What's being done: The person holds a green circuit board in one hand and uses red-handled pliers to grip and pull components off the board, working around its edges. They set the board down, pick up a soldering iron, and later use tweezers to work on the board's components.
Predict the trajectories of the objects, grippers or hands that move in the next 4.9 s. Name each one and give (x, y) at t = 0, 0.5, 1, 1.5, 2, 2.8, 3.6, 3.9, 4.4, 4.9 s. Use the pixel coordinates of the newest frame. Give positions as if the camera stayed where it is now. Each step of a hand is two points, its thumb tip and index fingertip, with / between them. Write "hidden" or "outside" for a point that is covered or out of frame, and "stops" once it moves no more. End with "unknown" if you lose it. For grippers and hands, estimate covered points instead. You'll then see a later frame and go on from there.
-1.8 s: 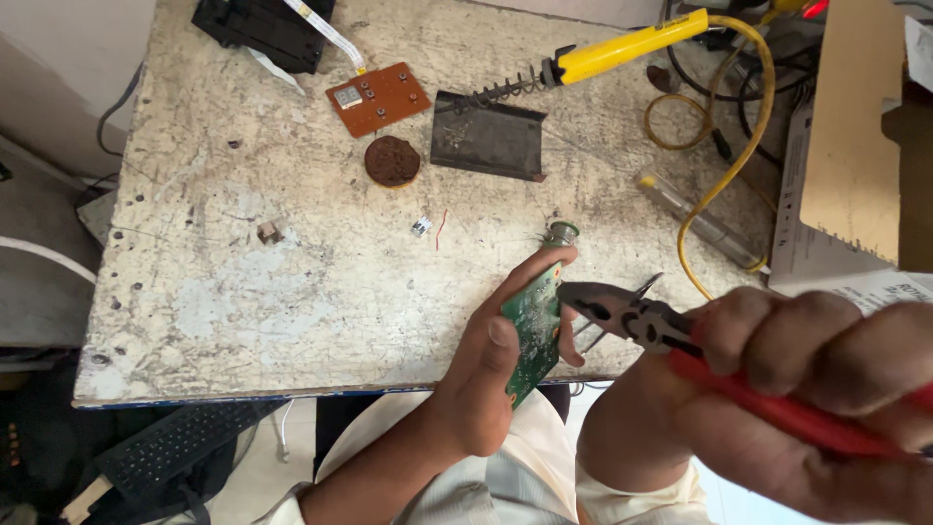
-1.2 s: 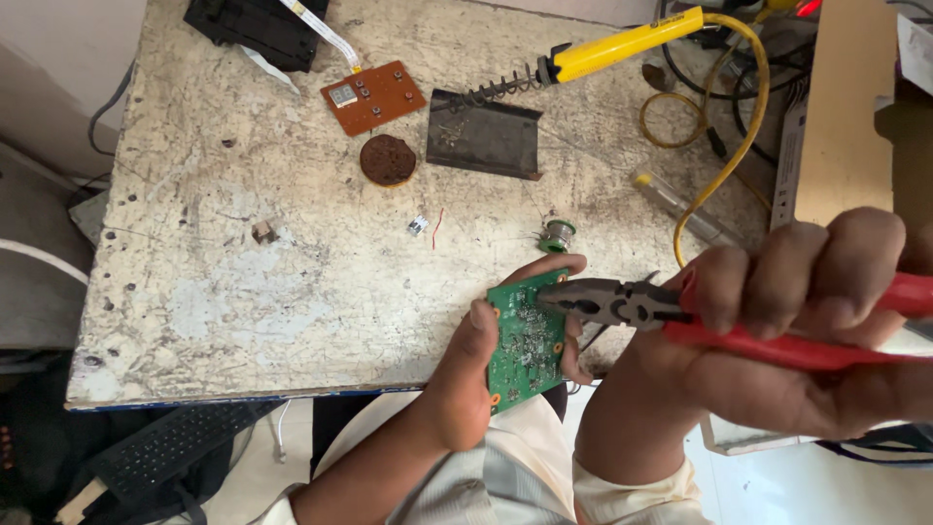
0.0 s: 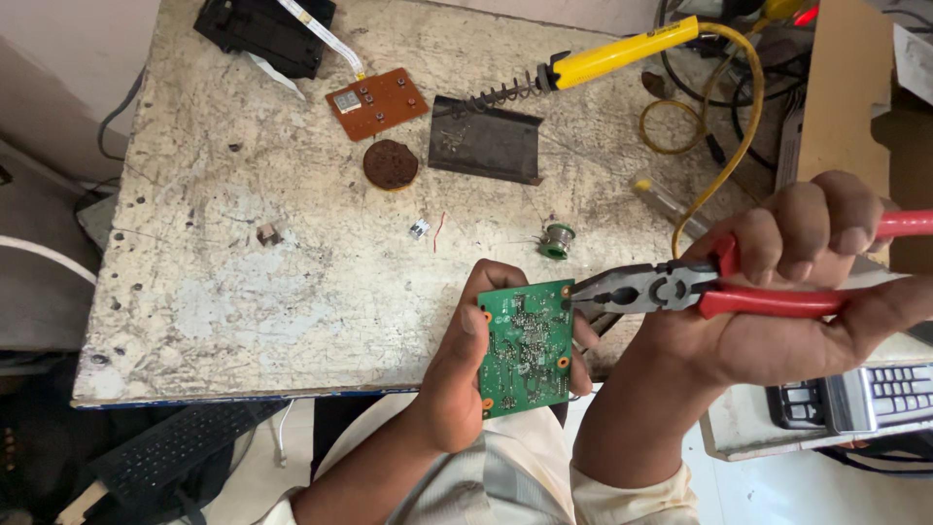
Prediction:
green circuit board: (525, 349) (523, 362) (527, 363) (522, 355) (532, 351) (516, 344) (503, 344) (509, 336) (487, 320) (498, 338)
red-handled pliers: (722, 284) (729, 290) (688, 300) (700, 310) (663, 327) (647, 331) (640, 325) (663, 330) (714, 318) (686, 324)
left hand: (464, 303)/(533, 301) (459, 344)/(535, 317) (469, 388)/(540, 330) (475, 397)/(537, 328) (494, 420)/(545, 317) (467, 393)/(538, 310) (452, 387)/(523, 308) (444, 370)/(520, 304) (455, 394)/(500, 240) (488, 396)/(508, 255)
right hand: outside/(853, 267) outside/(860, 293) (912, 387)/(832, 277) (722, 324)/(801, 258) (571, 309)/(743, 273) (553, 310)/(699, 292) (554, 330)/(689, 274) (600, 312)/(722, 290) (926, 390)/(860, 325) (916, 392)/(840, 332)

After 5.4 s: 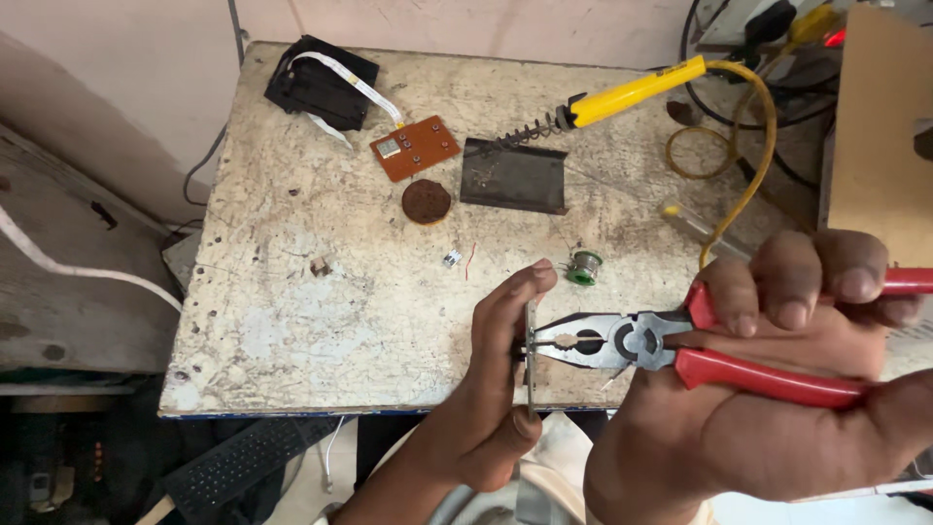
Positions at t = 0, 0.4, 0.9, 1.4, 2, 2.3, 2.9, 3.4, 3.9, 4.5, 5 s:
green circuit board: (529, 354) (532, 356) (538, 355) (520, 372) (485, 356) (485, 360) (486, 357) (490, 356) (493, 355) (490, 371) (483, 376)
red-handled pliers: (707, 340) (703, 351) (704, 355) (669, 345) (635, 367) (635, 368) (614, 382) (615, 383) (623, 374) (693, 330) (635, 355)
left hand: (533, 418)/(521, 286) (545, 413)/(524, 281) (549, 417)/(528, 280) (505, 387)/(541, 314) (475, 402)/(493, 301) (463, 397)/(492, 302) (454, 379)/(497, 301) (466, 379)/(497, 296) (487, 397)/(502, 298) (473, 402)/(496, 310) (467, 409)/(493, 309)
right hand: outside/(860, 350) outside/(855, 363) outside/(875, 372) (911, 394)/(818, 346) (869, 462)/(770, 358) (863, 467)/(769, 375) (717, 449)/(744, 408) (829, 457)/(747, 396) (900, 448)/(782, 384) (912, 289)/(825, 305) (881, 389)/(810, 288)

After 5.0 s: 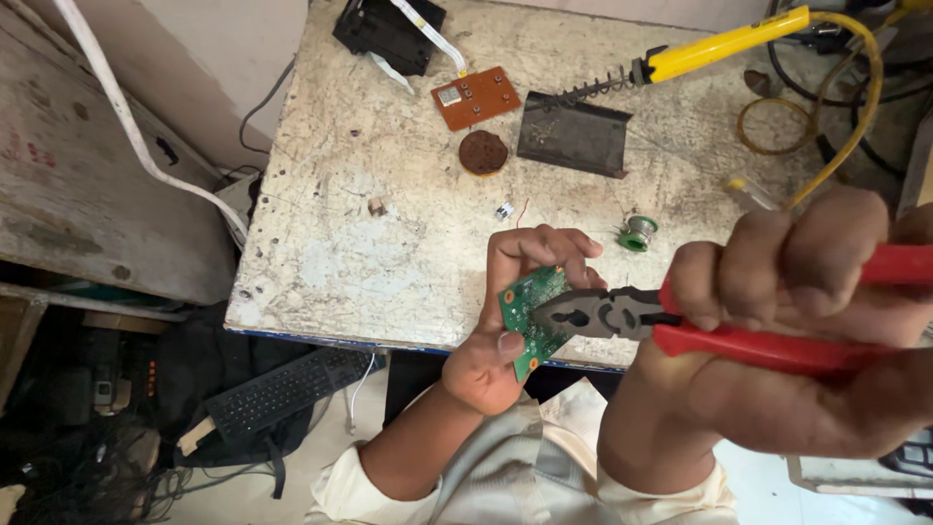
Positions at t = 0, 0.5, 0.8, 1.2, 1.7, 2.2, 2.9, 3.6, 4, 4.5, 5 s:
green circuit board: (536, 318) (532, 318) (532, 318) (535, 317) (535, 307) (532, 306) (536, 309) (542, 309) (552, 318) (553, 321) (558, 324)
red-handled pliers: (692, 315) (677, 322) (676, 324) (670, 330) (669, 328) (672, 322) (679, 337) (685, 319) (702, 310) (729, 295) (750, 302)
left hand: (520, 346)/(550, 257) (514, 337)/(549, 263) (515, 339)/(550, 262) (514, 333)/(551, 261) (565, 358)/(549, 253) (552, 364)/(544, 263) (552, 368)/(548, 262) (577, 366)/(549, 264) (576, 365)/(557, 278) (575, 352)/(558, 285) (575, 341)/(571, 281)
right hand: outside/(901, 257) outside/(851, 305) outside/(823, 341) outside/(838, 337) outside/(905, 288) outside/(916, 268) outside/(878, 331) outside/(858, 279) outside/(872, 253) outside/(927, 234) outside/(925, 228)

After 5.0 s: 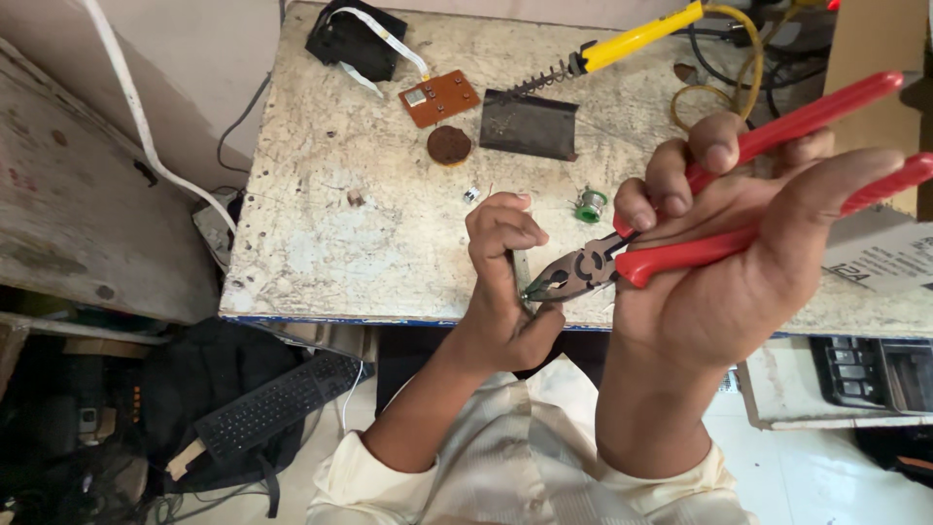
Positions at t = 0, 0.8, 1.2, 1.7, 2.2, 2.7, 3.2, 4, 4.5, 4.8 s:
green circuit board: (523, 280) (524, 274) (507, 276) (516, 275) (516, 277) (516, 277) (496, 274) (497, 279) (482, 255) (537, 190)
red-handled pliers: (671, 233) (681, 239) (804, 217) (682, 234) (662, 234) (671, 222) (704, 242) (666, 245) (575, 283) (647, 197)
left hand: (541, 298)/(529, 236) (548, 306)/(530, 233) (529, 322)/(505, 239) (540, 322)/(516, 234) (544, 326)/(522, 237) (541, 322)/(520, 235) (441, 271)/(489, 222) (429, 266)/(488, 233) (409, 234)/(473, 230) (516, 196)/(525, 177)
right hand: (871, 209)/(788, 156) (872, 213)/(806, 151) outside (877, 192)/(782, 178) (857, 190)/(772, 152) (871, 190)/(782, 127) (891, 277)/(796, 208) (687, 260)/(735, 196) (533, 297)/(522, 257) (600, 204)/(607, 186)

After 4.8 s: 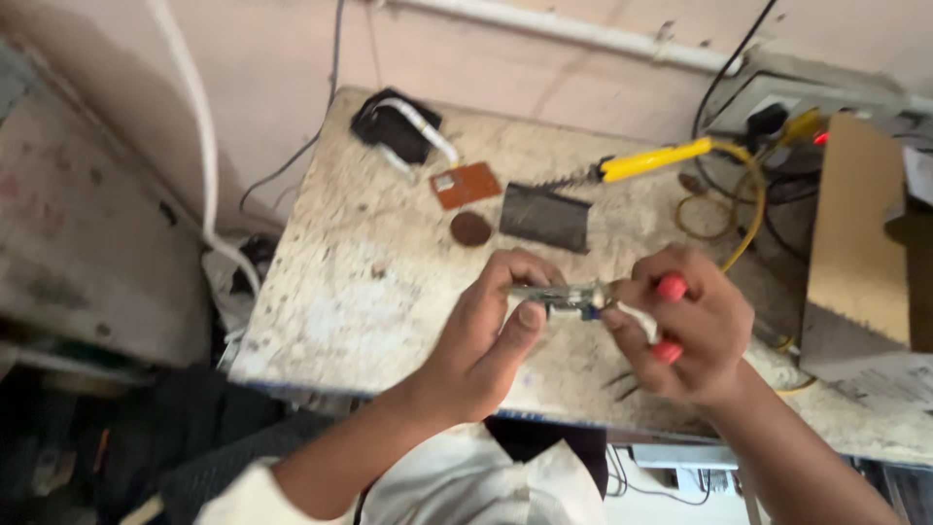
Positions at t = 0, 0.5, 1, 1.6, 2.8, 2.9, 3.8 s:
green circuit board: (557, 298) (606, 268) (601, 286) (597, 288) (540, 210) (537, 207) (546, 211)
red-handled pliers: (659, 314) (699, 268) (687, 282) (690, 287) (654, 294) (649, 282) (653, 259)
left hand: (541, 308)/(546, 284) (589, 268)/(590, 241) (581, 291)/(582, 253) (576, 291)/(576, 255) (524, 194)/(518, 180) (525, 192)/(518, 182) (531, 198)/(525, 190)
right hand: (614, 314)/(622, 299) (661, 299)/(651, 290) (644, 308)/(633, 306) (646, 311)/(634, 307) (631, 306)/(625, 224) (642, 297)/(644, 234) (639, 290)/(646, 237)

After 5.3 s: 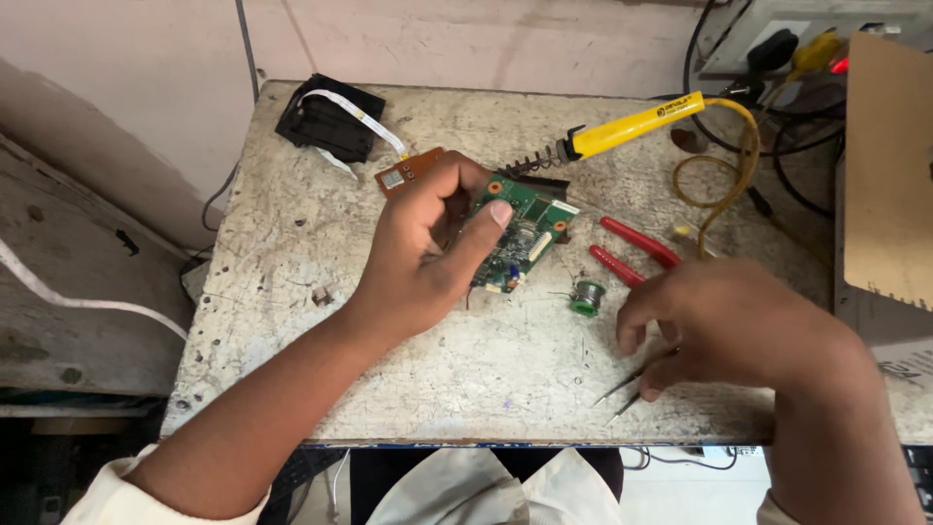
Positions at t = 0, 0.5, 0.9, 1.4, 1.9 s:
green circuit board: (516, 233) (488, 211) (460, 191) (478, 229) (517, 279)
black tweezers: (628, 389) (620, 371) (621, 384) (616, 345) (609, 323)
left hand: (501, 214)/(493, 214) (462, 175)/(465, 173) (453, 177)/(459, 162) (457, 201)/(506, 189) (492, 237)/(543, 241)
right hand: (647, 396)/(627, 343) (638, 374)/(620, 357) (627, 406)/(613, 353) (638, 363)/(630, 353) (594, 304)/(564, 300)

